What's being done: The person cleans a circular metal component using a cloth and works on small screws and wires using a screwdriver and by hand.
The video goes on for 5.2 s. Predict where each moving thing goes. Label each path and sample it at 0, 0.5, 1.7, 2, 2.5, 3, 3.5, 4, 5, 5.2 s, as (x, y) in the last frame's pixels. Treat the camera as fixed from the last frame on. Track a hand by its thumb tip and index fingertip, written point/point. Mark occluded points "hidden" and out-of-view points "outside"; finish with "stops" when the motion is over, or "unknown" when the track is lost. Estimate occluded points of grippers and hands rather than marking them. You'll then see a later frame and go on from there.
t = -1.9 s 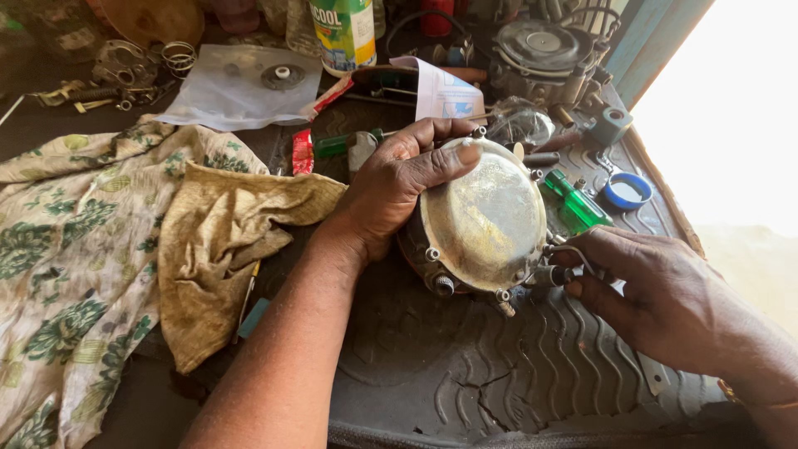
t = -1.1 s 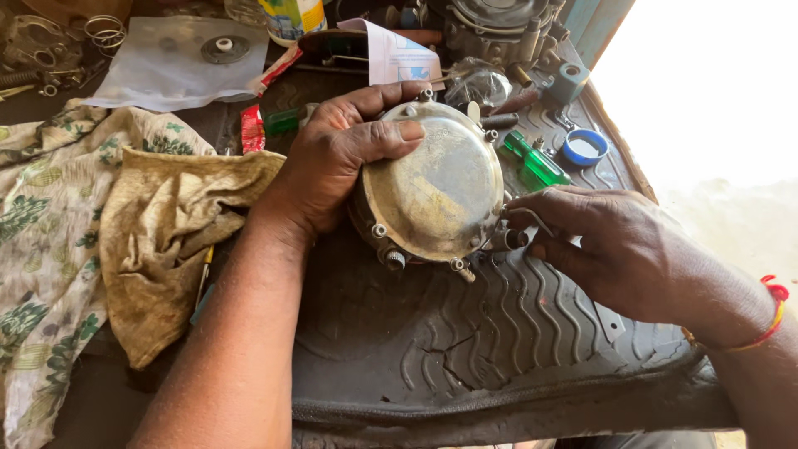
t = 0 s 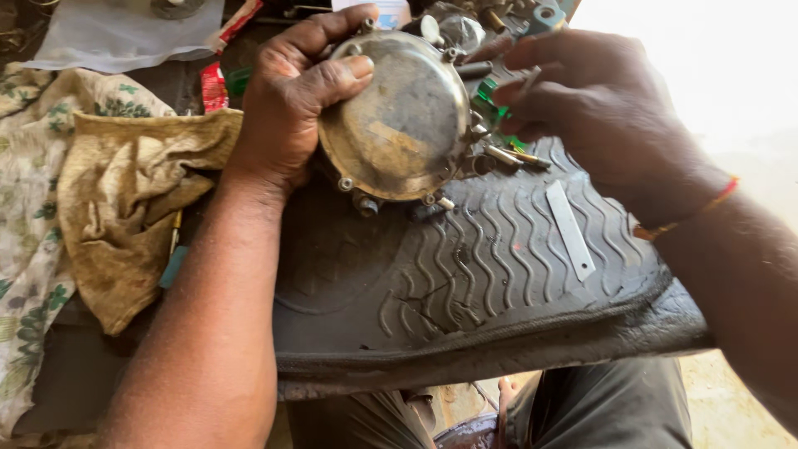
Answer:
L-shaped metal hex key: (529, 82) (483, 78) (463, 153) (459, 104) (511, 56) (479, 75) hidden hidden hidden hidden
left hand: (359, 70)/(374, 20) (361, 61)/(375, 20) (364, 61)/(376, 24) (366, 65)/(375, 25) (367, 63)/(376, 26) (342, 47)/(339, 8) (346, 45)/(347, 11) (343, 46)/(346, 8) (366, 71)/(363, 41) (368, 77)/(363, 38)
right hand: (523, 94)/(504, 61) (475, 126)/(485, 49) (494, 138)/(474, 138) (484, 114)/(487, 103) (496, 110)/(487, 83) (482, 128)/(477, 93) (474, 122)/(490, 115) (471, 121)/(499, 126) (478, 118)/(502, 127) (483, 119)/(504, 127)

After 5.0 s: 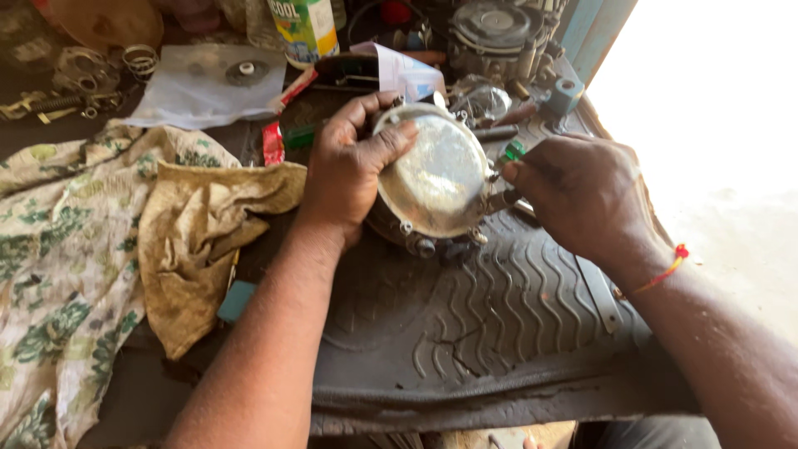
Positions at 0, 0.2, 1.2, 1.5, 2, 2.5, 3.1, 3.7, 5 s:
L-shaped metal hex key: hidden hidden hidden hidden (508, 182) hidden hidden (496, 111) (517, 115)
left hand: (410, 128)/(407, 101) (411, 132)/(407, 99) (412, 130)/(406, 96) (401, 128)/(398, 97) (398, 145)/(406, 109) (401, 138)/(405, 101) (404, 138)/(415, 99) (415, 144)/(418, 94) (416, 144)/(419, 98)
right hand: (507, 168)/(529, 176) (512, 170)/(531, 177) (510, 170)/(533, 185) (508, 169)/(529, 178) (514, 185)/(521, 186) (519, 176)/(524, 177) (508, 105)/(510, 98) (506, 102)/(504, 96) (495, 113)/(499, 108)

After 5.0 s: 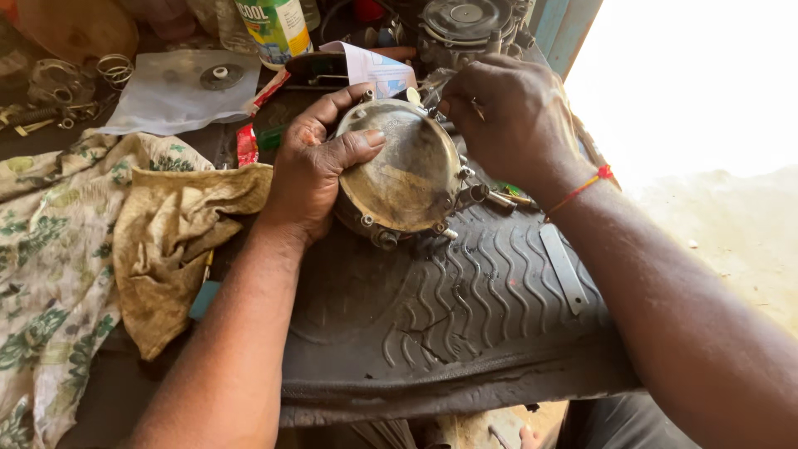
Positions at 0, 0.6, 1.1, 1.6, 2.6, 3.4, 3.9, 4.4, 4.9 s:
L-shaped metal hex key: (471, 106) (471, 107) (472, 107) (475, 109) hidden (484, 125) hidden hidden hidden
left hand: (372, 139)/(376, 95) (368, 133)/(369, 88) (370, 138)/(370, 93) (371, 141)/(369, 94) (366, 139)/(363, 94) (360, 118)/(362, 109) (369, 137)/(380, 108) (364, 137)/(381, 108) (353, 133)/(364, 108)
right hand: (450, 106)/(453, 101) (449, 97)/(466, 93) (448, 99)/(468, 101) (444, 103)/(469, 101) (443, 102)/(477, 110) (473, 127)/(487, 137) (471, 155)/(487, 151) (479, 139)/(489, 144) (474, 155)/(487, 160)

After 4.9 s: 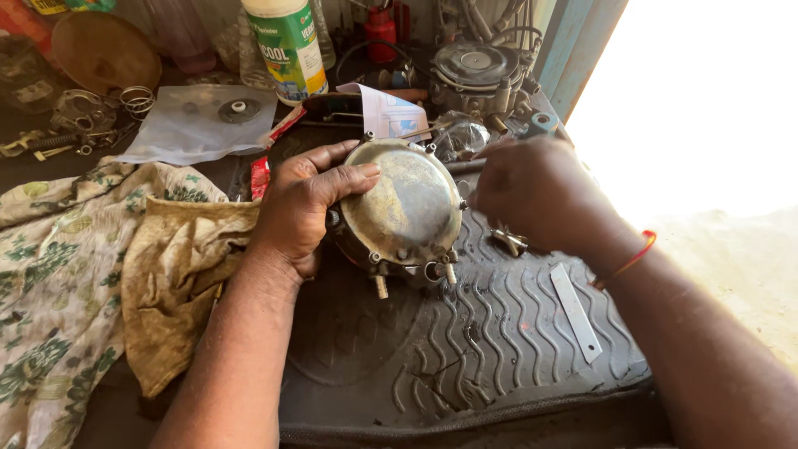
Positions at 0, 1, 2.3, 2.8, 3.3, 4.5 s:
round metal housing with domed cover: (400, 202) (401, 228) (393, 223) (392, 222) (395, 220) (397, 195)
L-shaped metal hex key: hidden (500, 175) (447, 176) (463, 171) (479, 165) (474, 171)
left hand: (366, 171)/(376, 146) (359, 168)/(370, 159) (348, 169)/(360, 163) (351, 170)/(363, 164) (363, 178)/(370, 160) (382, 178)/(360, 148)
right hand: (483, 193)/(496, 198) (476, 176)/(481, 168) (455, 174)/(462, 171) (443, 176)/(445, 166) (449, 176)/(457, 164) (475, 178)/(478, 164)

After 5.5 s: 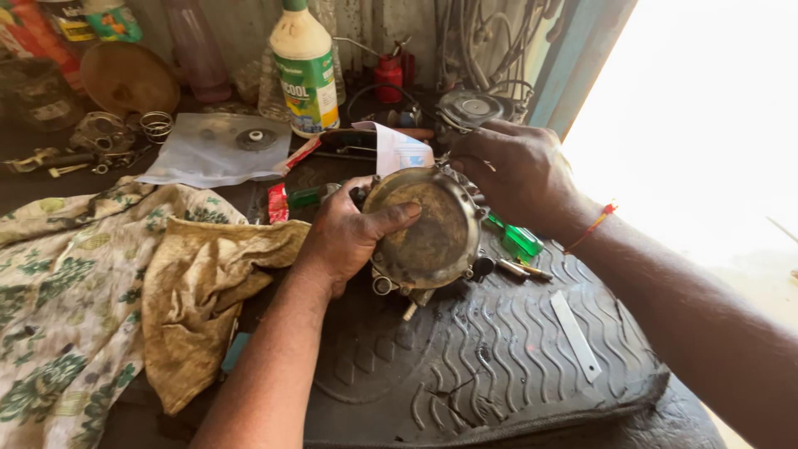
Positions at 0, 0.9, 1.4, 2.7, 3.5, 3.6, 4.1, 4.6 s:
round metal housing with domed cover: (420, 227) (423, 227) (421, 224) (459, 209) (408, 223) stops
L-shaped metal hex key: (480, 161) (457, 159) (444, 158) hidden (478, 272) (471, 270) (479, 228) (488, 183)
left hand: (415, 208)/(398, 182) (414, 210)/(400, 185) (413, 204)/(395, 181) (398, 182)/(403, 163) (377, 175)/(365, 158) (373, 172)/(360, 156) (370, 174)/(362, 157) (378, 174)/(372, 156)
right hand: (455, 160)/(457, 149) (440, 169)/(449, 155) (455, 151)/(475, 158) (523, 182)/(519, 185) (474, 237)/(487, 248) (463, 246)/(481, 265) (474, 199)/(478, 192) (468, 179)/(469, 172)

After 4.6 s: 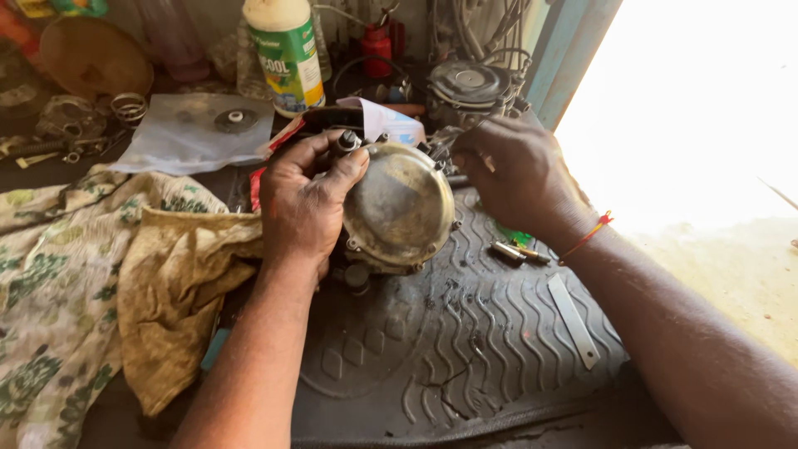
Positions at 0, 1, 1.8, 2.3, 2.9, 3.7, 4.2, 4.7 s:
L-shaped metal hex key: (481, 160) hidden (453, 161) (450, 156) (456, 172) (473, 146) (391, 138) (395, 136)
right hand: (460, 155)/(461, 148) (456, 158)/(453, 149) (461, 159)/(489, 164) (459, 154)/(479, 171) (462, 174)/(466, 167) (441, 139)/(438, 128) (403, 135)/(408, 126) (394, 147)/(394, 124)

